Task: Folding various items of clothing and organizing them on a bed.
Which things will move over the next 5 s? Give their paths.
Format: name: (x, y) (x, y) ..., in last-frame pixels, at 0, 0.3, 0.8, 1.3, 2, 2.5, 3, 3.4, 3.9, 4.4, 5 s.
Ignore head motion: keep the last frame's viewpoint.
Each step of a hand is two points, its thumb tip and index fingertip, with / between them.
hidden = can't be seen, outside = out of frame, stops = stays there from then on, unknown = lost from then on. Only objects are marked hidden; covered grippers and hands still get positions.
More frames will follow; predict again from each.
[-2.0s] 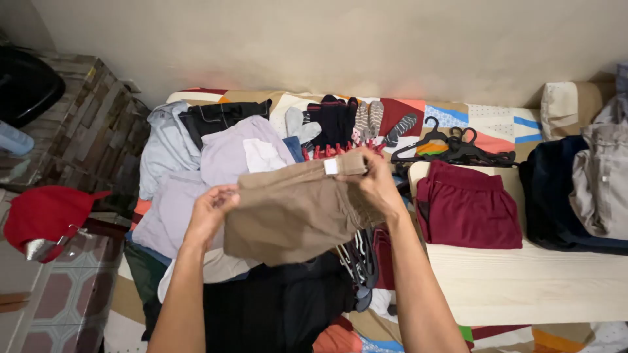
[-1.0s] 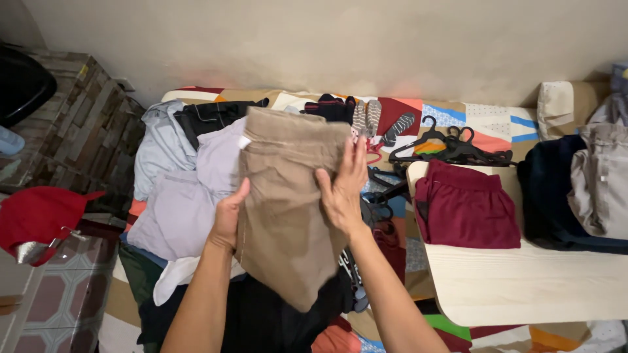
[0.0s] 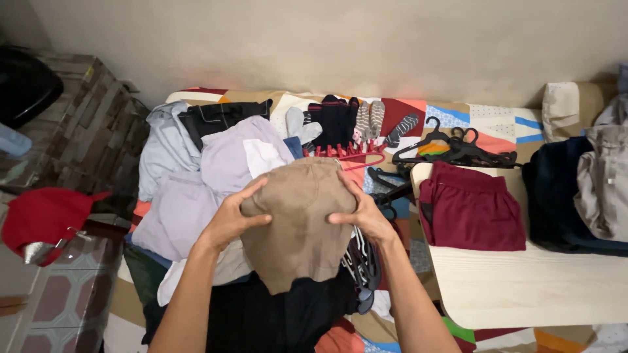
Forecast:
khaki shorts: (297, 221) (296, 202) (295, 180) (270, 200) (283, 205) (349, 192) (463, 200) (464, 206) (470, 204) (474, 208) (474, 208)
left hand: (269, 222)/(264, 175) (249, 218)/(266, 190) (255, 202)/(244, 208) (240, 204)/(264, 186) (222, 184)/(266, 166) (278, 176)/(300, 161) (431, 184)/(414, 175) (437, 190)/(420, 184) (442, 189)/(435, 169) (462, 199)/(457, 179) (459, 199)/(453, 180)
right hand: (329, 219)/(337, 173) (326, 215)/(332, 198) (329, 195)/(340, 182) (339, 225)/(329, 189) (325, 196)/(335, 158) (381, 195)/(390, 166) (503, 195)/(508, 185) (504, 201)/(510, 196) (509, 199)/(529, 180) (475, 201)/(477, 182) (470, 202)/(473, 182)

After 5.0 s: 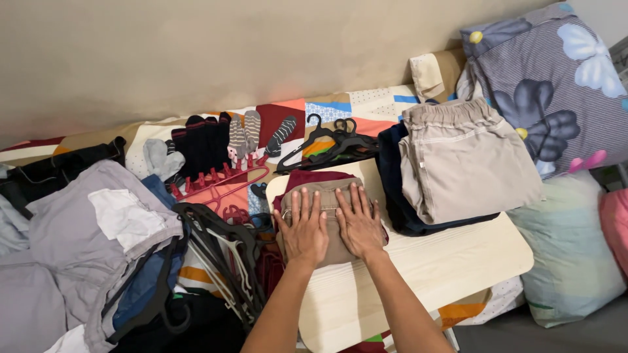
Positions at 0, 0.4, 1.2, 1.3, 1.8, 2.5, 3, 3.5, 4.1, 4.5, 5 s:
pale lavender shorts: (78, 255) (78, 255) (78, 255) (78, 255) (78, 255) (78, 255) (78, 255) (89, 302) (142, 301) (159, 296) (171, 281)
black plastic hanger: (157, 296) (157, 296) (157, 296) (157, 296) (157, 296) (176, 283) (136, 275) (36, 254) (92, 252) (112, 259) (87, 246)
left hand: (324, 213)/(316, 193) (326, 218)/(319, 195) (225, 244)/(226, 228) (191, 252)/(191, 236) (99, 293)/(97, 275) (123, 320)/(133, 301) (103, 311)/(110, 301) (90, 309)/(97, 302) (36, 270)/outside (58, 252)/(57, 241) (44, 257)/(48, 251)
right hand: (338, 212)/(339, 190) (338, 212)/(340, 190) (257, 230)/(252, 217) (229, 235)/(224, 224) (152, 274)/(152, 268) (164, 304)/(162, 317) (125, 298)/(133, 293) (73, 270)/(85, 273) (122, 246)/(144, 241) (140, 258)/(165, 265) (128, 231)/(134, 232)

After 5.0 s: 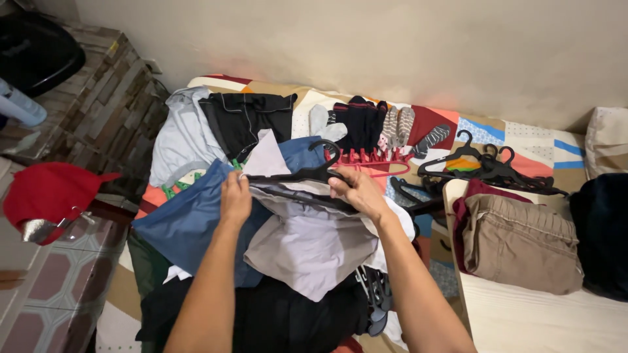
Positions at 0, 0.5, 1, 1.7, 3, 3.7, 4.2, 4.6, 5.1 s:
pale lavender shorts: (309, 235) (312, 229) (309, 229) (283, 230) (277, 238) (276, 229) (276, 227) (268, 229) (281, 220)
black plastic hanger: (306, 182) (310, 181) (313, 167) (315, 123) (361, 122) (376, 207) (378, 210) (376, 211) hidden
left hand: (242, 176)/(241, 172) (229, 190)/(236, 187) (228, 188)/(235, 198) (307, 213)/(306, 190) (347, 258)/(355, 220) (296, 206)/(307, 189) (313, 212)/(322, 194) (312, 203)/(320, 191) (294, 222)/(281, 190)
right hand: (331, 182)/(330, 184) (344, 173)/(339, 166) (353, 168)/(351, 161) (343, 153)/(345, 142) (374, 146)/(380, 133) (388, 220)/(394, 209) (375, 234)/(410, 227) (343, 226)/(350, 194) (332, 185)/(323, 166)

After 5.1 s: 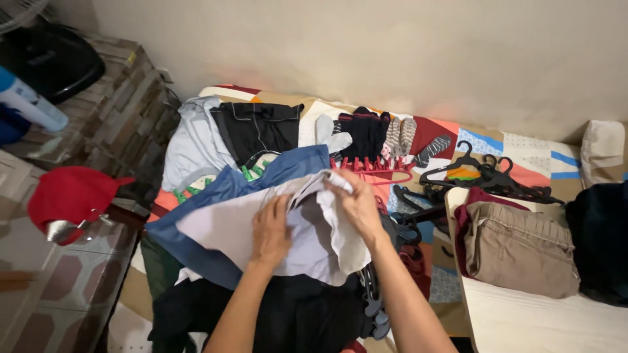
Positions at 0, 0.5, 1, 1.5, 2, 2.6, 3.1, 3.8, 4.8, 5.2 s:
pale lavender shorts: (285, 226) (313, 206) (321, 205) (331, 213) (332, 212) (310, 187) (321, 177) (322, 216) (305, 230) (308, 218)
left hand: (298, 228)/(286, 196) (286, 188)/(276, 183) (289, 219)/(291, 166) (285, 220)/(318, 198) (290, 250)/(289, 239) (247, 158)/(236, 168) (307, 137)/(305, 136) (277, 197)/(278, 196) (279, 221)/(270, 172) (268, 213)/(276, 196)
right hand: (335, 192)/(327, 174) (354, 148)/(354, 137) (364, 149)/(363, 124) (358, 151)/(357, 128) (360, 149)/(360, 132) (388, 129)/(400, 117) (316, 160)/(334, 126) (380, 159)/(380, 121) (339, 235)/(345, 186) (337, 222)/(342, 203)

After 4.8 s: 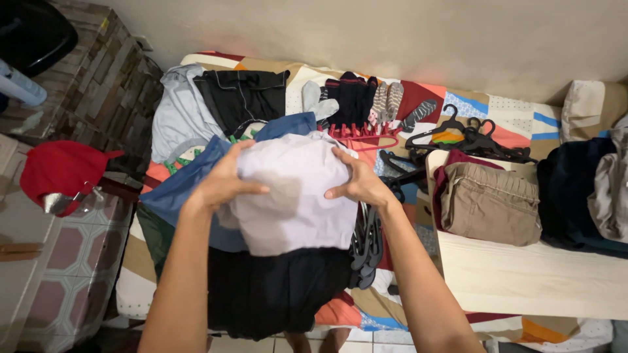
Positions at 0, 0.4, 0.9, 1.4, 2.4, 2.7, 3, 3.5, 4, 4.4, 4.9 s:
pale lavender shorts: (292, 194) (296, 184) (297, 189) (265, 176) (286, 188) (297, 191) (348, 188) (483, 180) (492, 186) (502, 185) (498, 189)
left hand: (267, 187)/(255, 138) (256, 180)/(263, 163) (272, 165)/(285, 151) (274, 168)/(279, 172) (224, 174)/(254, 168) (213, 181)/(255, 168) (294, 180)/(298, 170) (450, 180)/(441, 163) (472, 186)/(460, 170) (483, 181)/(466, 146) (497, 189)/(500, 165)
right hand: (326, 198)/(331, 150) (324, 186)/(329, 168) (311, 184)/(300, 157) (308, 207)/(272, 178) (335, 174)/(325, 175) (345, 190)/(343, 168) (392, 176)/(393, 168) (541, 174)/(547, 167) (544, 187)/(563, 181) (544, 184)/(565, 164) (507, 189)/(512, 171)

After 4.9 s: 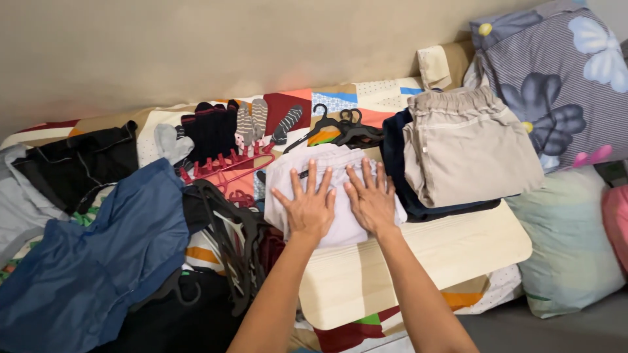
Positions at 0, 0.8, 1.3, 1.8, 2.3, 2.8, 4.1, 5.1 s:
blue shorts: (103, 260) (103, 260) (103, 260) (103, 260) (103, 260) (103, 260) (97, 257) (81, 297)
black plastic hanger: (173, 284) (173, 284) (173, 284) (173, 284) (173, 284) (158, 292) (117, 225) (125, 254)
left hand: (334, 192)/(330, 168) (332, 196)/(328, 171) (291, 215)/(289, 183) (142, 244)/(132, 220) (124, 310)/(118, 279) (116, 330)/(115, 296) (25, 290)/(14, 267) (145, 267)/(134, 247)
right hand: (347, 188)/(349, 167) (344, 189)/(349, 167) (314, 201)/(309, 177) (172, 240)/(156, 227) (157, 281)/(141, 272) (173, 289)/(158, 285) (105, 222)/(104, 227) (82, 273)/(89, 286)

